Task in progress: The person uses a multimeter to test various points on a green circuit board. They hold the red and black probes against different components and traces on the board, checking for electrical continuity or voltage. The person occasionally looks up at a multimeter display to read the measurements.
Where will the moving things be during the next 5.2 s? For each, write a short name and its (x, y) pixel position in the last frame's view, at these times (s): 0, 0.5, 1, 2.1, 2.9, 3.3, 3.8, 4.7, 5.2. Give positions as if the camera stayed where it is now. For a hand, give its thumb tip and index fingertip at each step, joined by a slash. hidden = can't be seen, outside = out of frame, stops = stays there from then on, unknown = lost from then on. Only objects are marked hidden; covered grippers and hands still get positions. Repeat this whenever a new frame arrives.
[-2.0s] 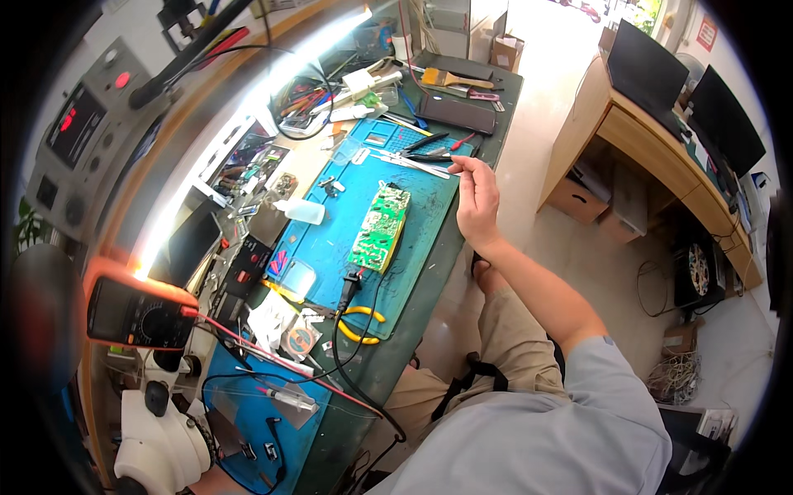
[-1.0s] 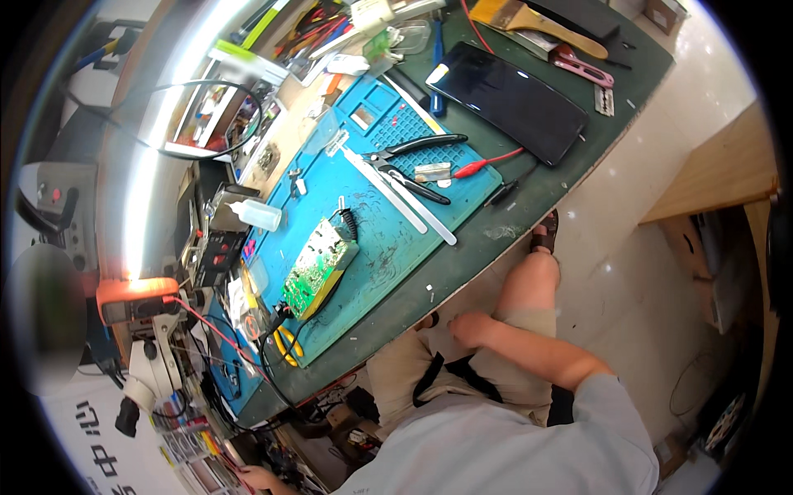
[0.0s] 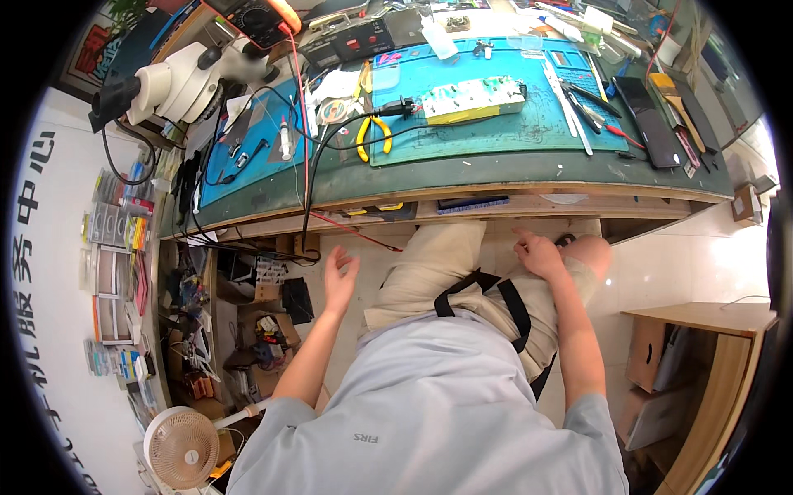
red multimeter probe: (382, 244) (373, 275) (560, 318) (534, 25) (545, 41) (535, 49) (503, 74) (563, 107) (561, 124)
black multimeter probe: hidden hidden (572, 322) (535, 23) (549, 42) (541, 48) (515, 73) (406, 125) (425, 145)
left hand: (353, 258)/(337, 245) (307, 267)/(328, 271) (346, 272)/(368, 274) (262, 29)/(264, 47) (270, 24)/(276, 44) (266, 28)/(272, 47) (425, 70)/(429, 30) (454, 118)/(447, 96) (462, 137)/(456, 115)
right hand: (517, 248)/(514, 232) (389, 283)/(381, 257) (559, 293)/(572, 270) (528, 44)/(522, 20) (540, 54)/(536, 33) (535, 61)/(528, 40) (492, 80)/(488, 51) (534, 85)/(526, 71) (523, 98)/(526, 97)

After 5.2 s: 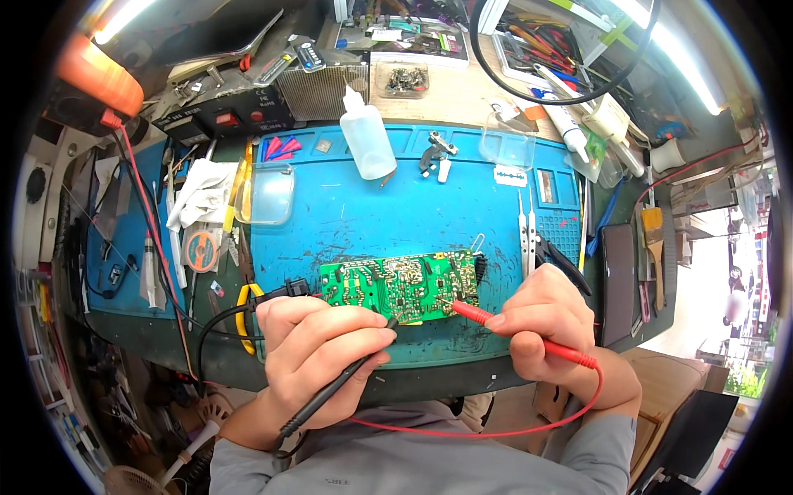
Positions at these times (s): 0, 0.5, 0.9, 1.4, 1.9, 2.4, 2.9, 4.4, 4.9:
red multimeter probe: (520, 332) (509, 338) (507, 337) (507, 336) (505, 334) (503, 333) (503, 335) stops
right hand: (487, 337)/(492, 321) (474, 337)/(478, 327) (469, 332)/(476, 323) (469, 331)/(475, 321) (466, 332)/(473, 318) (464, 332)/(471, 318) (465, 334)/(472, 322) stops

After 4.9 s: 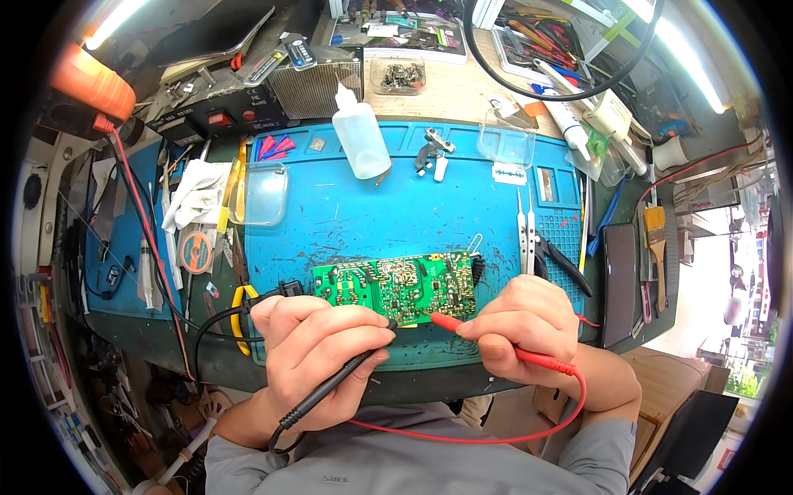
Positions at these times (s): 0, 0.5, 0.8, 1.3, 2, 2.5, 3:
black multimeter probe: (332, 382) (332, 383) (335, 378) (357, 358) (359, 355) (338, 368) (335, 372)
left hand: (384, 350)/(379, 335) (382, 349)/(382, 336) (386, 347)/(386, 334) (391, 340)/(395, 324) (393, 338)/(397, 324) (386, 341)/(388, 331) (385, 343)/(385, 332)
right hand: (459, 338)/(467, 329) (455, 339)/(466, 330) (458, 335)/(467, 327) (469, 318)/(473, 322) (467, 319)/(474, 325) (463, 329)/(470, 331) (457, 329)/(466, 328)

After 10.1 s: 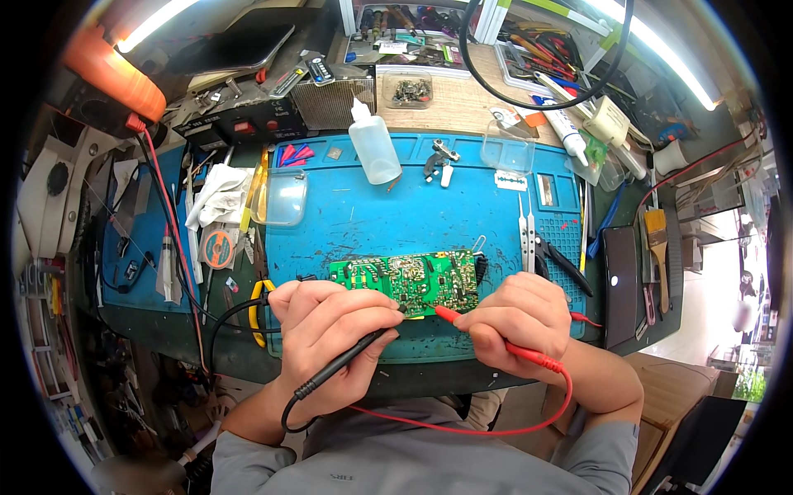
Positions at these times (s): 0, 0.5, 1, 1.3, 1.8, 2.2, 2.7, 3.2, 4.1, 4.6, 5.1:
red multimeter probe: (497, 339) (497, 340) (497, 338) (497, 338) (496, 333) (493, 328) (497, 322) (499, 321) (497, 338) stops
black multimeter probe: (341, 360) (340, 360) (341, 361) (341, 361) (341, 361) (343, 358) (364, 346) (366, 345) (343, 357) stops
right hand: (458, 322)/(468, 323) (457, 324)/(466, 322) (459, 324)/(468, 324) (459, 324)/(468, 323) (456, 322)/(465, 314) (458, 316)/(466, 310) (469, 303)/(474, 307) (470, 302)/(476, 307) (461, 319)/(469, 320) (460, 318)/(468, 321) unknown

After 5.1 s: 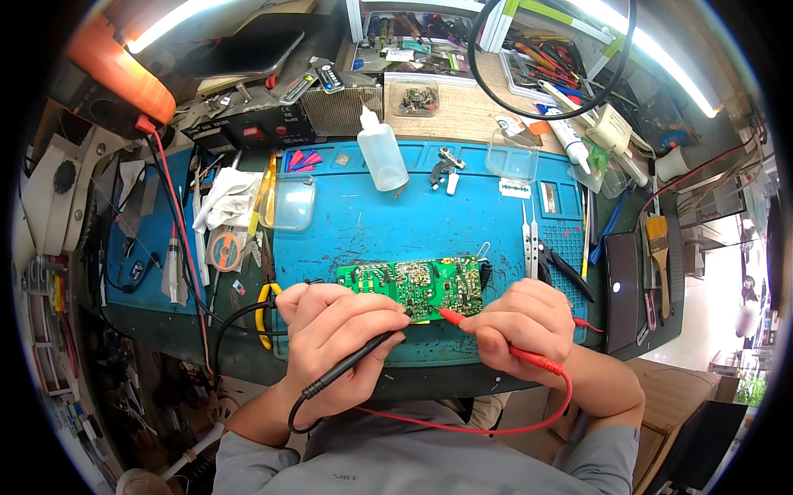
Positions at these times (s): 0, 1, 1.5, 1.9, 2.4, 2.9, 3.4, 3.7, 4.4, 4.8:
red multimeter probe: (500, 338) (504, 332) (506, 339) (504, 338) (506, 340) (507, 341) (508, 340) (509, 334) (496, 308) (500, 317)
black multimeter probe: (349, 361) (349, 364) (353, 385) (359, 397) (361, 401) (359, 395) (359, 388) (377, 366) (368, 336) (351, 345)
left hand: (400, 335)/(401, 321) (399, 338)/(401, 323) (392, 347)/(402, 328) (395, 352)/(405, 336) (397, 354)/(406, 338) (398, 350)/(405, 334) (401, 348)/(408, 332) (404, 338)/(413, 320) (405, 326)/(406, 313) (401, 326)/(404, 315)

